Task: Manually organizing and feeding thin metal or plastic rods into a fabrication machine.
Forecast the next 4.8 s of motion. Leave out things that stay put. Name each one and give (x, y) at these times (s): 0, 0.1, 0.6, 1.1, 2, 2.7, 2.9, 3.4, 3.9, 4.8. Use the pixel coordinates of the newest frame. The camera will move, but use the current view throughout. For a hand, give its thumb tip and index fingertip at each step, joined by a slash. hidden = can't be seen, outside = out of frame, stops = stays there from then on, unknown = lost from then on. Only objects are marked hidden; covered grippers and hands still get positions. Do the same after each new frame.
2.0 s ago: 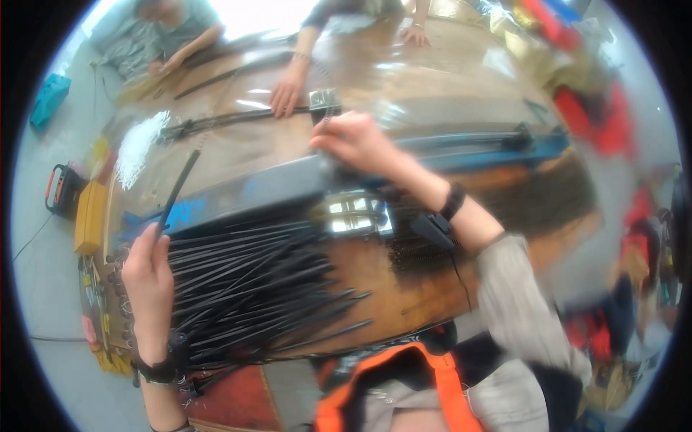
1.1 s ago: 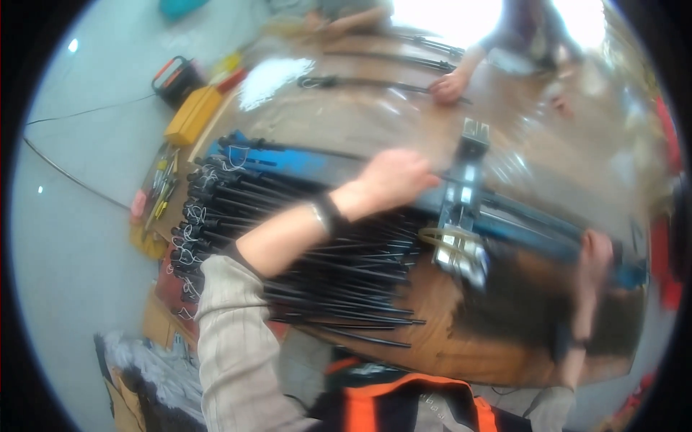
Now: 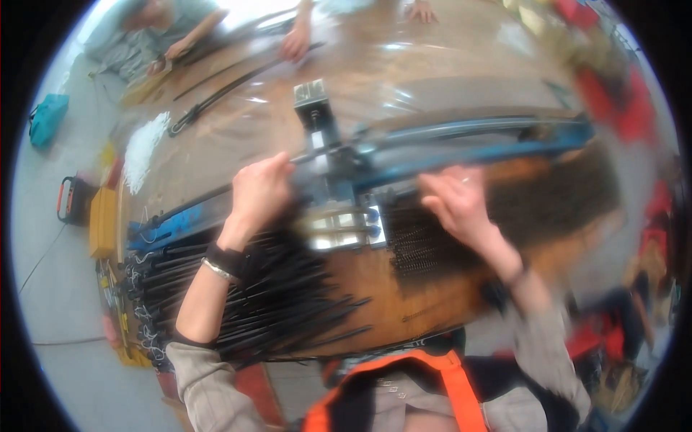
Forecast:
black umbrella shaft tube: (254, 181) (253, 180) (250, 152) hidden hidden hidden hidden hidden hidden hidden
black umbrella shaft tube: hidden hidden hidden (288, 354) (302, 346) (370, 216) (401, 199) (333, 305) (320, 315) (381, 201)
long thin coil spring: hidden hidden hidden hidden (492, 281) (521, 242) (525, 241) (497, 268) (477, 278) (530, 210)
left hand: (289, 165)/(282, 169) (288, 167)/(281, 170) (263, 151)/(266, 142) (323, 350)/(319, 346) (369, 330)/(359, 330) (395, 226)/(428, 210) (418, 217)/(450, 200) (367, 299)/(385, 280) (341, 310)/(356, 293) (390, 205)/(424, 184)
right hand: (426, 193)/(426, 178) (417, 200)/(416, 185) (445, 278)/(450, 263) (431, 306)/(419, 306) (422, 301)/(405, 292) (471, 245)/(471, 220) (493, 231)/(494, 229) (451, 303)/(449, 301) (427, 295)/(431, 281) (520, 204)/(532, 186)

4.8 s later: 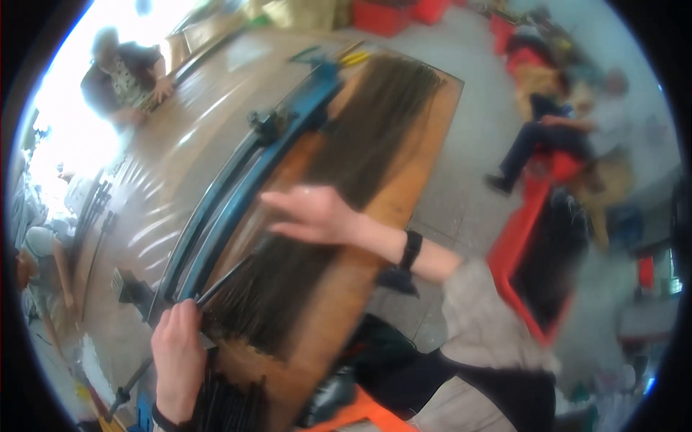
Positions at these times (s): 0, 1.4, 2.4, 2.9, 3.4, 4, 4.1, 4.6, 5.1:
black umbrella shaft tube: (173, 329) (141, 356) (130, 426) (132, 384) (134, 375) (140, 349) (138, 354) (139, 332) (133, 376)
long thin coil spring: (297, 211) (222, 240) (96, 310) hidden hidden hidden hidden hidden hidden
machine's dark sliding carriage: (268, 124) (268, 124) (268, 124) (263, 141) (275, 124) (279, 119) stops
left hand: (185, 323)/(186, 295) (155, 352)/(153, 332) (137, 423)/(125, 413) (147, 341)/(143, 336) (154, 327)/(154, 333) (150, 327)/(152, 333) (149, 329)/(152, 335) (149, 324)/(149, 327) (207, 399)/(199, 397)
right hand: (285, 216)/(278, 193) (226, 245)/(209, 237) (145, 324)/(144, 320) (249, 154)/(247, 154) (248, 156)/(247, 153) (237, 276)/(223, 268) (236, 283)/(218, 276) (247, 300)/(234, 282) (274, 328)/(253, 316)

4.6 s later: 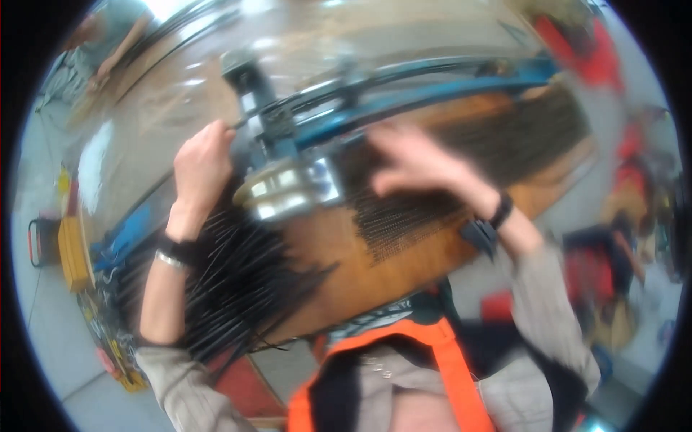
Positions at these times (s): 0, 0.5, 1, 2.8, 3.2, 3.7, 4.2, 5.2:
black umbrella shaft tube: (216, 132) (162, 171) stops
black umbrella shaft tube: hidden hidden (212, 259) (326, 137) (387, 118) (386, 124) (294, 136) (122, 235)
long thin coil spring: hidden hidden (455, 175) (501, 153) (535, 130) (512, 133) (482, 129) (187, 91)
left hand: (227, 133)/(223, 136) (237, 257)/(229, 251) (240, 258)/(237, 244) (369, 144)/(403, 118) (416, 135)/(450, 112) (409, 135)/(429, 122) (341, 138)/(378, 111) (121, 244)/(113, 227)
right hand: (370, 176)/(365, 150) (380, 220)/(372, 195) (388, 206)/(382, 194) (482, 142)/(486, 121) (543, 125)/(548, 122) (502, 127)/(511, 109) (457, 137)/(453, 111) (226, 124)/(227, 121)

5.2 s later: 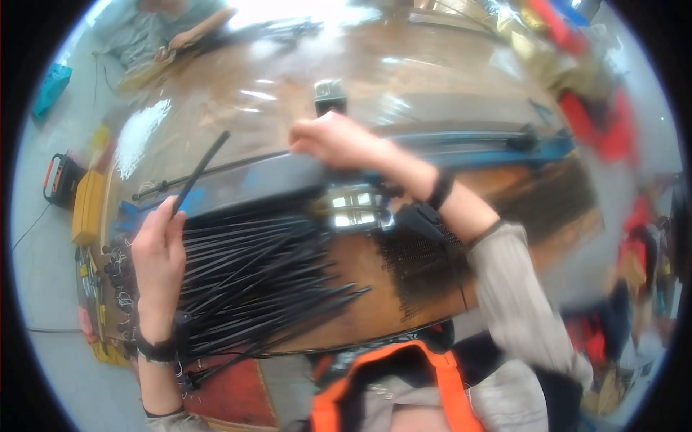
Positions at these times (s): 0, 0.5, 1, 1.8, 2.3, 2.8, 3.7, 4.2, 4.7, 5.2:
black umbrella shaft tube: (173, 211) (232, 186) (236, 173) (270, 166) (278, 150) (209, 174) stops
black umbrella shaft tube: hidden hidden hidden hidden hidden (239, 264) (305, 290) (351, 213) (432, 162) (412, 156)
long thin coil spring: hidden hidden hidden hidden hidden hidden (471, 253) (486, 205) (527, 184) (505, 186)
machine's dark sliding carriage: (522, 140) (501, 137) (519, 138) (526, 133) stops
left hand: (177, 217)/(174, 198) (251, 186)/(258, 173) (311, 157)/(302, 159) (305, 156)/(296, 159) (293, 141)/(293, 141) (280, 270)/(273, 261) (350, 281)/(352, 266) (363, 227)/(385, 202) (446, 176)/(475, 160) (419, 164)/(439, 150)
right hand: (297, 149)/(298, 146) (486, 136)/(483, 136) (494, 133)/(494, 136) (423, 200)/(422, 185) (399, 234)/(402, 212) (405, 226)/(408, 216) (391, 274)/(386, 252) (461, 198)/(469, 171) (519, 169)/(528, 156) (494, 188)/(503, 168)

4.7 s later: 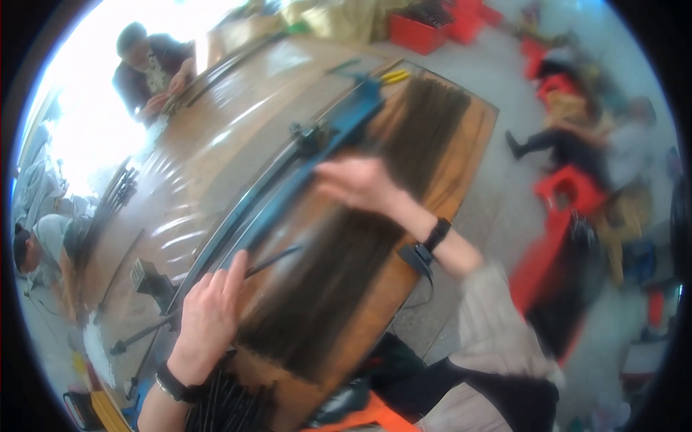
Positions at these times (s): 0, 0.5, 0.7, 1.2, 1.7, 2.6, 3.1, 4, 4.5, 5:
black umbrella shaft tube: (205, 297) (194, 302) (170, 336) (172, 362) (116, 380) (137, 409) (151, 365) (157, 353) (156, 341) (158, 343)
long thin coil spring: (341, 194) (304, 233) (297, 250) (260, 278) (257, 246) (117, 312) hidden hidden hidden hidden
machine's dark sliding carriage: (310, 137) (310, 137) (310, 137) (310, 137) (310, 137) (310, 137) (303, 153) (317, 143) (307, 137) (307, 137)
left hand: (233, 287)/(243, 253) (208, 297)/(210, 274) (186, 325)/(186, 302) (193, 351)/(191, 328) (120, 382)/(106, 363) (140, 413)/(126, 398) (166, 330)/(165, 331) (173, 318)/(169, 322) (170, 320)/(168, 326) (169, 322)/(168, 324)
right hand: (322, 187)/(317, 168) (292, 246)/(286, 220) (296, 264)/(294, 252) (249, 307)/(232, 291) (260, 253)/(254, 242) (184, 270)/(182, 276) (281, 168)/(280, 165) (302, 151)/(295, 148) (265, 265)/(249, 259) (245, 297)/(236, 284)

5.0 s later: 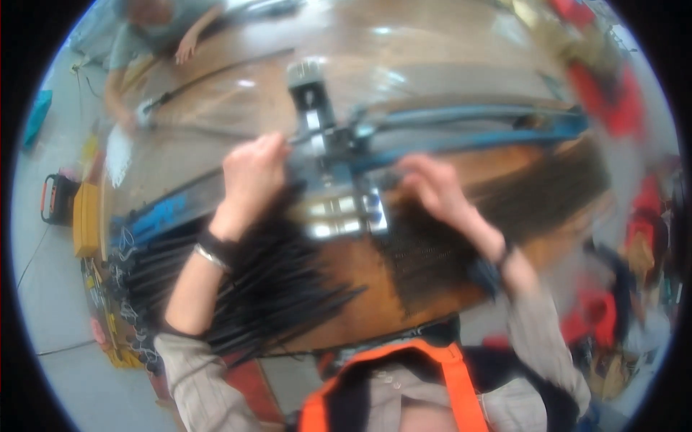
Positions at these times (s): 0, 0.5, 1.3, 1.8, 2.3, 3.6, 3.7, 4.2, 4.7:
black umbrella shaft tube: (249, 162) (212, 153) hidden hidden hidden hidden hidden hidden hidden
black umbrella shaft tube: hidden hidden (288, 297) (322, 303) (344, 276) (312, 179) (311, 177) (136, 164) (139, 231)
long thin coil spring: hidden hidden (473, 229) (483, 226) (504, 211) (502, 174) (486, 175) (406, 75) (220, 69)
left hand: (284, 148)/(279, 150) (254, 224)/(241, 214) (320, 294)/(321, 284) (336, 296)/(342, 281) (353, 272)/(365, 258) (332, 185)/(364, 161) (317, 179)/(345, 150) (143, 170)/(139, 154) (143, 232)/(138, 217)
right hand: (403, 184)/(403, 165) (402, 236)/(400, 212) (385, 255)/(387, 250) (396, 264)/(412, 255) (419, 257)/(423, 236) (478, 185)/(488, 162) (449, 193)/(455, 165) (377, 124)/(377, 125) (282, 137)/(288, 137)

